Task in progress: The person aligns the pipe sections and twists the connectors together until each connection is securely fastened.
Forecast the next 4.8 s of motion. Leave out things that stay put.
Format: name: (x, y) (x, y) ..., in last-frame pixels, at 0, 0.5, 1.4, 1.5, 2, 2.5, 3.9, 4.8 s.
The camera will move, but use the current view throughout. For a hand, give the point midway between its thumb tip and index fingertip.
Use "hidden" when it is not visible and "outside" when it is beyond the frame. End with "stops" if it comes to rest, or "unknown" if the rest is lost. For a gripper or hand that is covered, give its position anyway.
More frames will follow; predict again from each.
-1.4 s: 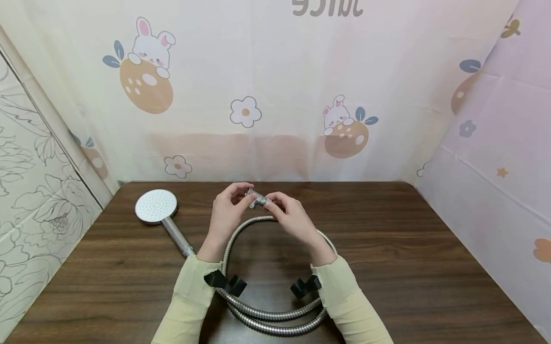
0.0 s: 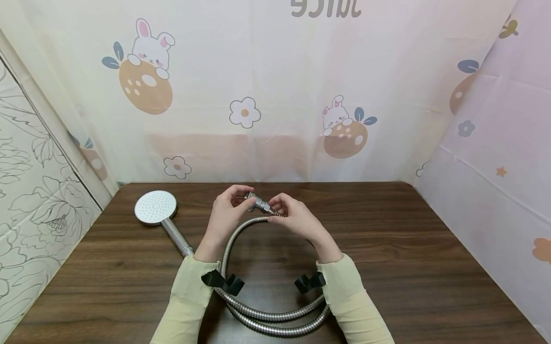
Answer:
chrome angle valve fitting: (255, 202) (254, 201) (255, 204) (255, 205) (254, 209) (254, 212) (254, 220) (255, 224)
left hand: (262, 194) (262, 194) (261, 197) (260, 198) (260, 205) (259, 209) (258, 217) (258, 221)
right hand: (276, 213) (278, 213) (280, 215) (280, 216) (281, 219) (281, 221) (280, 227) (282, 229)

